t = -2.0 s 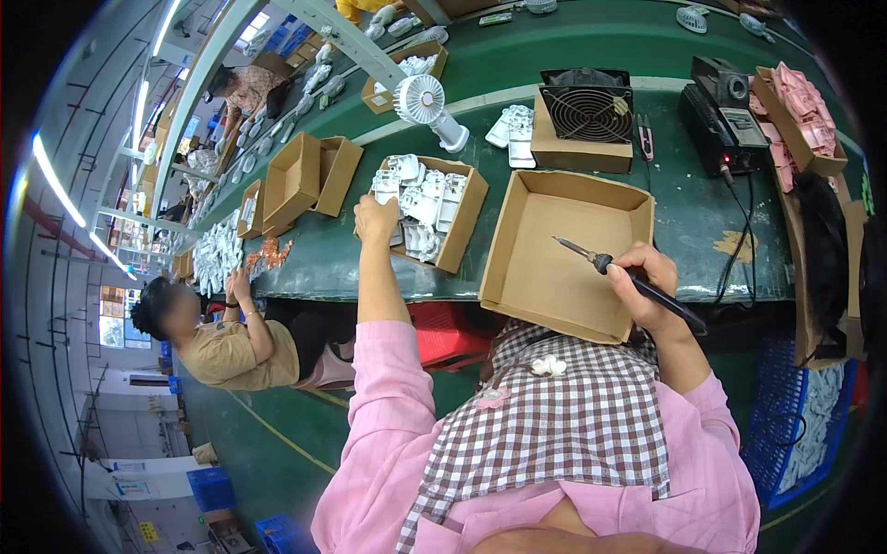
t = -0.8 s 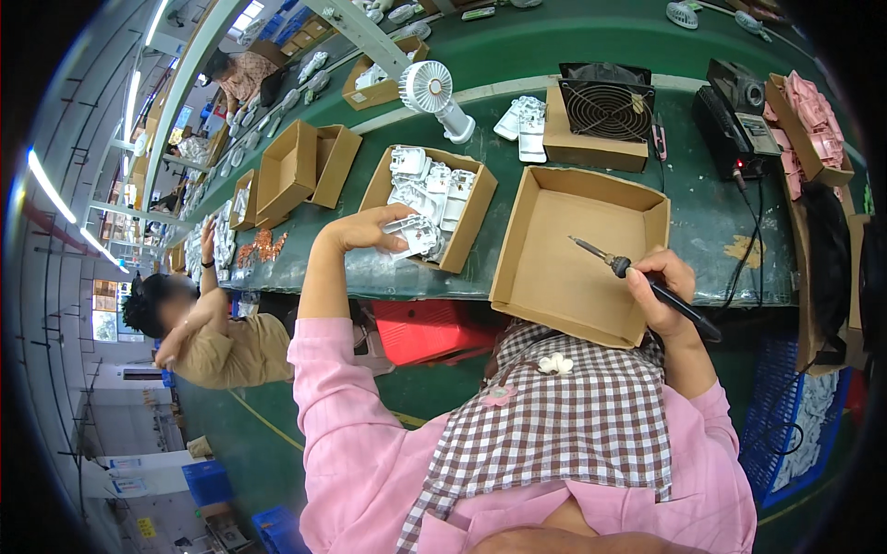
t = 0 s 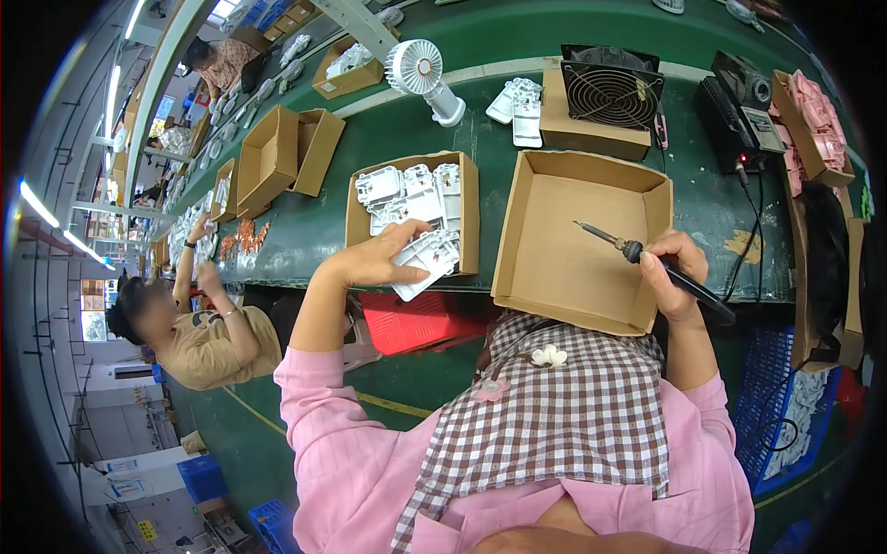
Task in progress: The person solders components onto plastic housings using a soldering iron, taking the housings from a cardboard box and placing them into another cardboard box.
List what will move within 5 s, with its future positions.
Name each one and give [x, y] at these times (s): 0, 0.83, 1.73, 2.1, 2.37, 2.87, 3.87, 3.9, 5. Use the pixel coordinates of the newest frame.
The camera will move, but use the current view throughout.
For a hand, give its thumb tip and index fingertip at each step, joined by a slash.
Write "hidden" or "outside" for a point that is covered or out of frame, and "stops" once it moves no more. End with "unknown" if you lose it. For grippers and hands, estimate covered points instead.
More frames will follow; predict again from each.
soldering iron: [654, 263] [661, 253] [651, 235] [647, 230] stops
stack of white plastic housings: [424, 259] [385, 236] [541, 187] [543, 187] [543, 187] [544, 187] [550, 190] [550, 190] [541, 184]
left hand: [423, 278]/[426, 233] [390, 264]/[409, 213] [568, 195]/[539, 166] [567, 195]/[538, 164] unknown
right hand: [643, 255]/[654, 254] [652, 244]/[661, 244] [643, 221]/[653, 228] [636, 215]/[649, 225] [634, 214]/[647, 223] [634, 213]/[645, 221] [632, 213]/[643, 222] stops

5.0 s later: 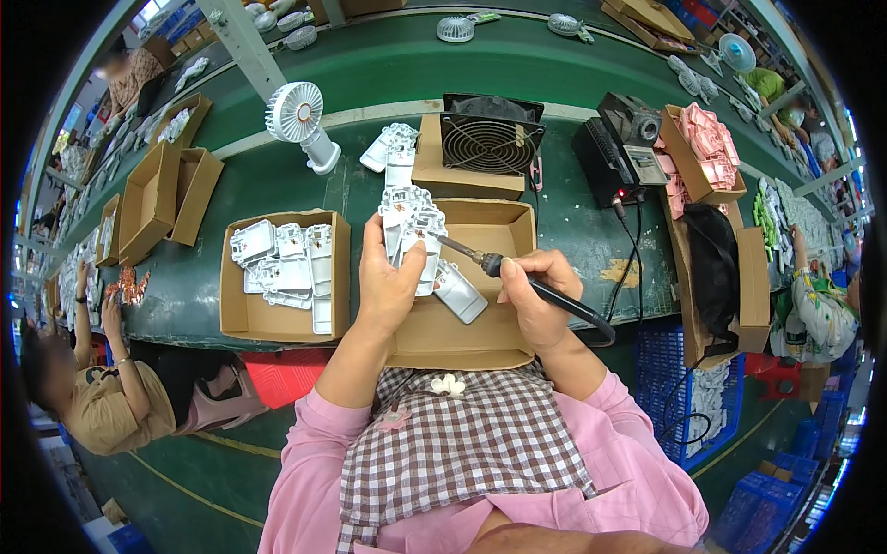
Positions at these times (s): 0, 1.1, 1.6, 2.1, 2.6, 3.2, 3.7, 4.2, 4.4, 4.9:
left hand: [419, 245]/[401, 214] [422, 246]/[410, 215] [425, 250]/[410, 214] [427, 249]/[404, 208] [420, 247]/[410, 209] [422, 238]/[413, 216] [422, 244]/[410, 214] [426, 246]/[419, 219] unknown

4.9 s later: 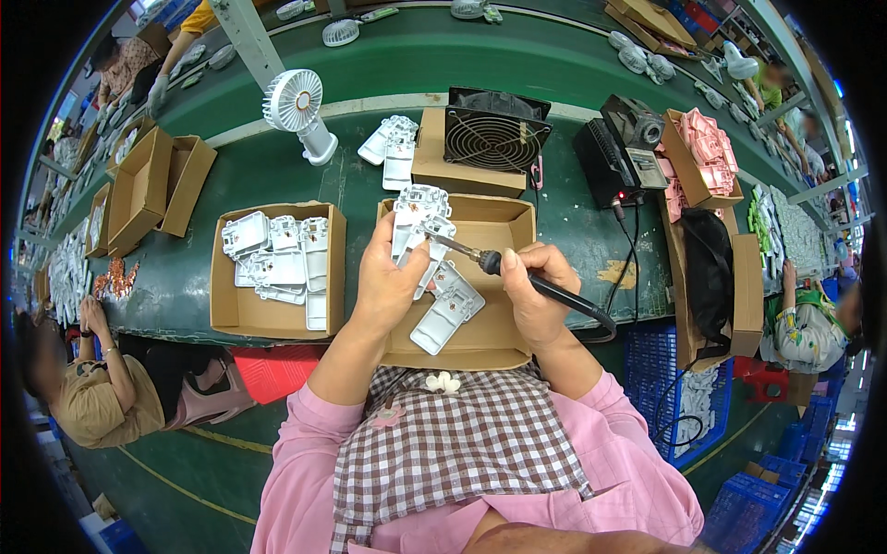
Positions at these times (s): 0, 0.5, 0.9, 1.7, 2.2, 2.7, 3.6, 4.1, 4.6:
left hand: [428, 244]/[419, 213] [424, 226]/[436, 225] [430, 236]/[433, 234] [429, 237]/[430, 239] [432, 240]/[433, 241] stops
right hand: [502, 259]/[515, 267] [521, 257]/[529, 268] [512, 254]/[523, 267] [512, 256]/[523, 267] unknown

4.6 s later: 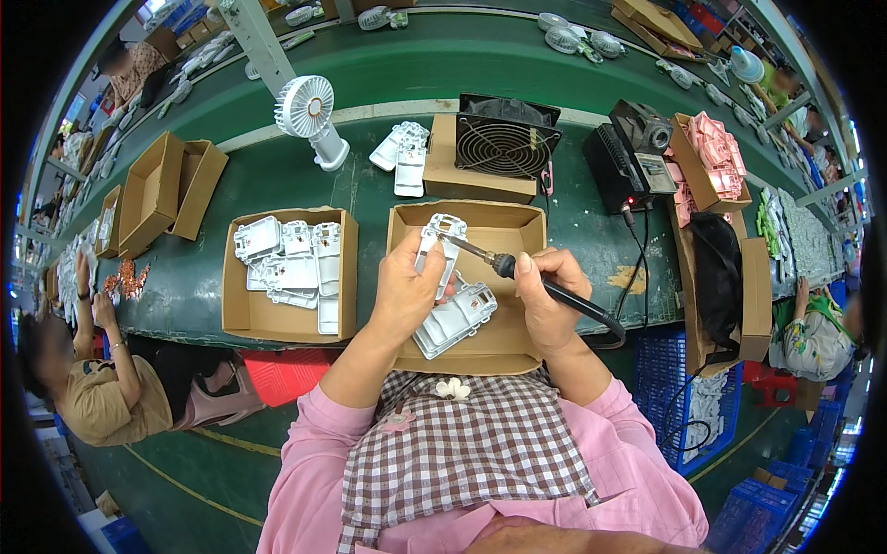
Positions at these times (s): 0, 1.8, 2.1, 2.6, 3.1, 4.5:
cardboard box of white housings: [288, 274] [289, 257] [288, 256] [293, 256] stops
stack of white plastic housings: [273, 252] [273, 252] [273, 252] [327, 213] [251, 170] [268, 247]
empty shallow cardboard box: hidden [234, 119] [234, 119] [234, 119] [240, 112] [214, 177]
left hand: [442, 244]/[449, 246] [273, 341]/[280, 333] [248, 256]/[246, 250] [335, 218]/[315, 200] [243, 176]/[239, 165] [275, 252]/[276, 230]

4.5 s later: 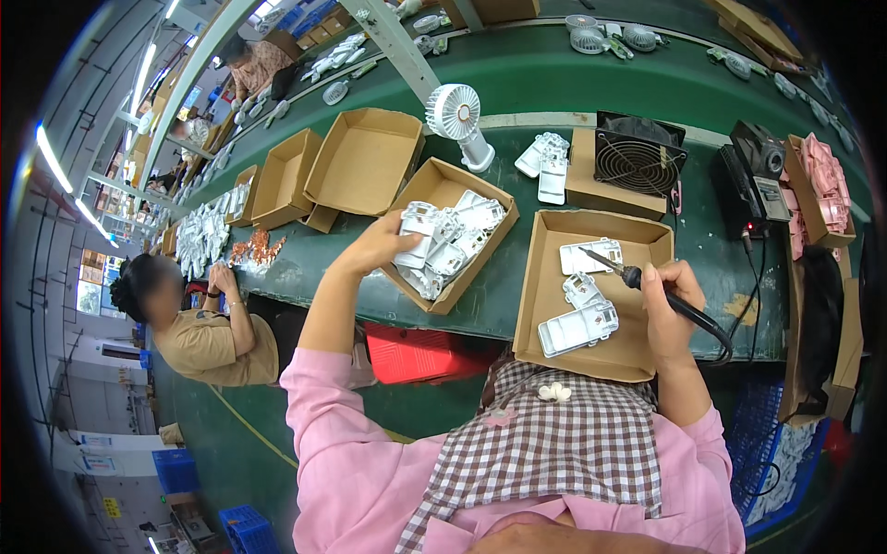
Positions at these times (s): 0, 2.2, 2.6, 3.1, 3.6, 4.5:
stack of white plastic housings: [417, 233] [457, 265] [437, 235] [565, 230] stops
left hand: [421, 239]/[423, 220] [454, 291]/[448, 245] [434, 258]/[445, 211] [583, 247]/[561, 214] stops
right hand: [646, 270]/[652, 286] [650, 267]/[656, 284] [656, 267]/[661, 282] [660, 283]/[666, 285] unknown

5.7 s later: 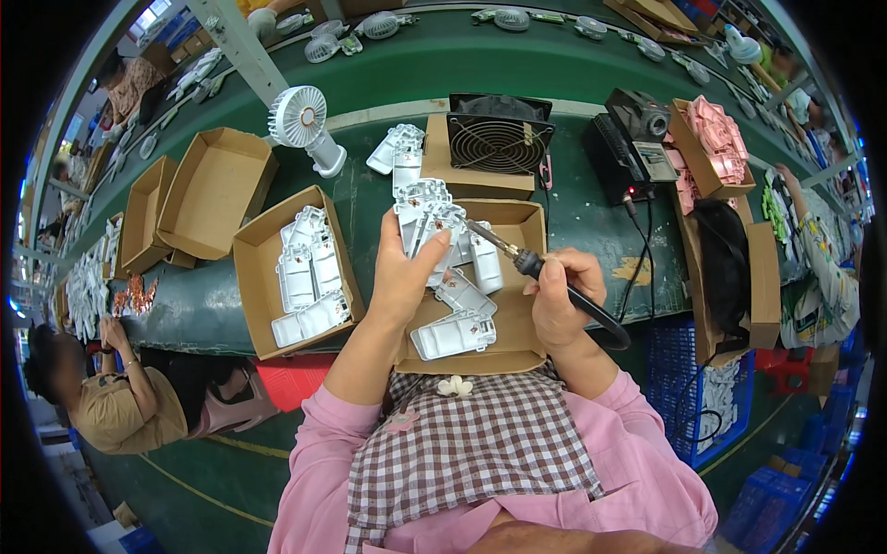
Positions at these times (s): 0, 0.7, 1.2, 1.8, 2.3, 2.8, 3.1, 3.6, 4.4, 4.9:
soldering iron: [549, 277] [528, 276] [533, 274] [540, 274] [545, 275] [530, 274] stops
left hand: [451, 239]/[421, 207] [436, 236]/[414, 212] [437, 237]/[415, 213] [441, 242]/[420, 216] [454, 248]/[415, 209] [433, 235]/[421, 217] [436, 237]/[422, 219] stops
right hand: [548, 263]/[549, 265] [517, 262]/[527, 269] [521, 258]/[530, 267] unknown

